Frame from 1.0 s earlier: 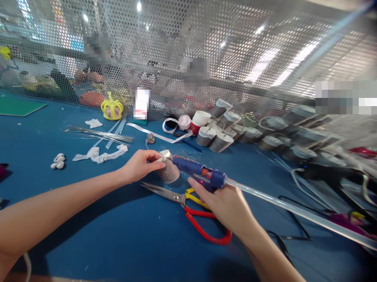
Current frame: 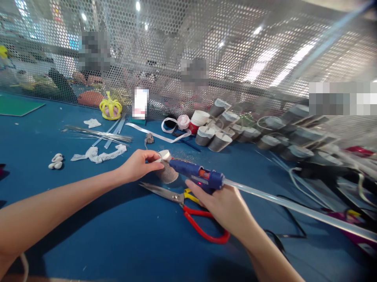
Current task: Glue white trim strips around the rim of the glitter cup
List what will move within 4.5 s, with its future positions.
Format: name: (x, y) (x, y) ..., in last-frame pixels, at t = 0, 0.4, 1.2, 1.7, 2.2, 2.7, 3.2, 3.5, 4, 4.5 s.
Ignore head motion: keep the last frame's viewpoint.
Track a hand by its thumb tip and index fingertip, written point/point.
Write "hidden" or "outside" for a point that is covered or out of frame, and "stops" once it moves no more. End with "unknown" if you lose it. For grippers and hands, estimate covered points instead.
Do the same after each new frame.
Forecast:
right hand: (193, 178)/(191, 184) (193, 177)/(193, 184) (194, 175)/(199, 185) (194, 175)/(199, 184) (193, 177)/(196, 185) (195, 175)/(194, 180) (189, 181)/(192, 188) (192, 179)/(194, 184) (193, 178)/(196, 186) (193, 177)/(204, 188)

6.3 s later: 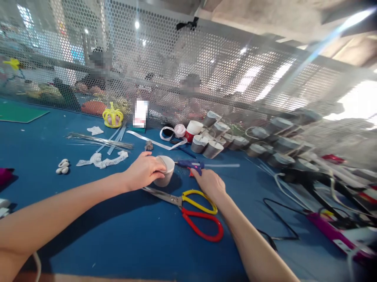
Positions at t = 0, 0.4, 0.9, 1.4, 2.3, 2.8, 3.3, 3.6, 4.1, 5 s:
silver glitter cup with white rim: (165, 172) (164, 174) (167, 179) (171, 184) (171, 186) (166, 185) (165, 185) (165, 183) (165, 184) (162, 187)
blue hot glue gun: (193, 165) (186, 164) stops
left hand: (163, 175)/(164, 175) (164, 178)/(166, 179) (167, 172)/(168, 171) (169, 175)/(170, 174) (167, 173)/(168, 171) (171, 182)/(170, 176) (167, 179)/(169, 171) (156, 170)/(164, 163) (160, 172)/(165, 169) (169, 181)/(167, 179)
right hand: (193, 169)/(198, 177) (165, 162)/(163, 171) (186, 163)/(185, 168) (187, 167)/(184, 170) (187, 169)/(190, 174) (178, 173)/(182, 178) (176, 173)/(181, 178) (177, 172)/(182, 178) (177, 173)/(181, 177) (173, 175)/(178, 180)

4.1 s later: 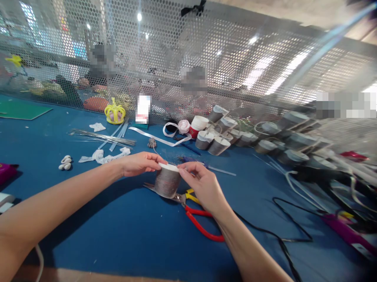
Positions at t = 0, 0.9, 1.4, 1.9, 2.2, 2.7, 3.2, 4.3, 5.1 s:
silver glitter cup with white rim: (168, 181) (165, 184) (164, 184) (167, 182) (169, 189) (173, 207) (173, 197) (169, 169) (169, 168)
blue hot glue gun: (188, 160) (188, 160) (188, 160) (188, 160) (188, 160) (188, 160) (188, 160) (209, 148) (198, 170)
bundle of thin silver trim: (153, 143) (152, 143) (153, 143) (152, 143) (153, 143) (163, 151) (137, 125) (140, 129) (140, 129)
left hand: (162, 169)/(168, 166) (172, 178)/(170, 176) (171, 176)/(168, 177) (168, 174)/(167, 178) (171, 179)/(169, 182) (176, 189)/(171, 190) (176, 181)/(169, 182) (164, 166)/(161, 170) (164, 164)/(160, 167)
right hand: (180, 170)/(185, 175) (177, 172)/(182, 178) (178, 171)/(184, 178) (189, 161)/(191, 163) (183, 136)/(185, 139) (163, 98)/(163, 95) (148, 119)/(146, 119) (200, 162)/(203, 164) (193, 180)/(188, 180)

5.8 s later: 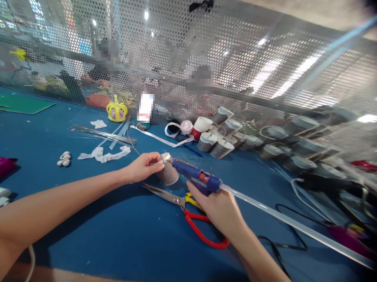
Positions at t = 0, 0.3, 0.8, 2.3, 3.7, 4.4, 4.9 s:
blue hot glue gun: (199, 176) (199, 176) (198, 177) (205, 175) (207, 173) (199, 180) (207, 171)
right hand: (193, 180)/(191, 186) (194, 180)/(190, 186) (195, 180)/(191, 187) (197, 187)/(191, 186) (195, 180)/(203, 191) (191, 185)/(192, 193) (194, 178)/(201, 189)

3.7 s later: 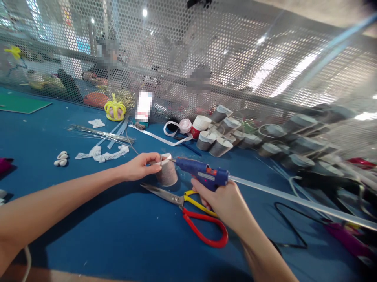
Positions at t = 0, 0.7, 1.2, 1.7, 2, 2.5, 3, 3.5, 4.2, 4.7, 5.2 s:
silver glitter cup with white rim: (167, 171) (167, 172) (168, 171) (168, 170) (167, 170) (168, 171) (169, 172) (173, 182) (175, 185) (166, 188) (166, 185)
blue hot glue gun: (205, 172) (197, 178) (204, 170) (209, 160) (196, 159) (196, 161) (198, 166) stops
left hand: (163, 167)/(154, 168) (162, 166)/(155, 168) (163, 166)/(154, 168) (162, 167)/(155, 169) (162, 174)/(159, 175) (162, 179)/(166, 181) (165, 167)/(162, 171) (168, 173)/(162, 176) (167, 174)/(163, 176) (174, 182)/(165, 183) (170, 180)/(165, 181)
right hand: (193, 178)/(200, 190) (189, 183)/(189, 191) (192, 177)/(199, 188) (198, 166)/(201, 171) (196, 161)/(200, 175) (175, 160)/(172, 167) (185, 158)/(184, 163) (190, 161)/(188, 163) (189, 162)/(188, 168) (176, 168)/(176, 172) (179, 169)/(180, 174)

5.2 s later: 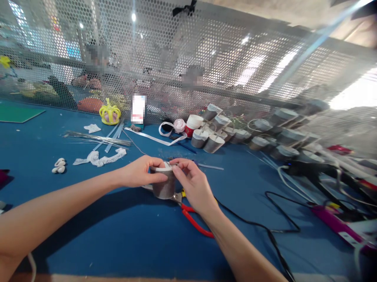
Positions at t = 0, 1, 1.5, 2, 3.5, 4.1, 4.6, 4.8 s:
silver glitter cup with white rim: (164, 183) (165, 180) (163, 171) (165, 172) (163, 168) stops
left hand: (167, 178)/(163, 179) (165, 174)/(162, 179) (162, 163)/(157, 168) (163, 168)/(159, 172) (160, 162)/(156, 168) stops
right hand: (175, 167)/(177, 172) (162, 133)/(165, 137) (150, 128)/(150, 130) (191, 173)/(194, 173) (188, 182)/(185, 179) (189, 183)/(184, 178) (189, 179)/(186, 179) (190, 183)/(186, 178)

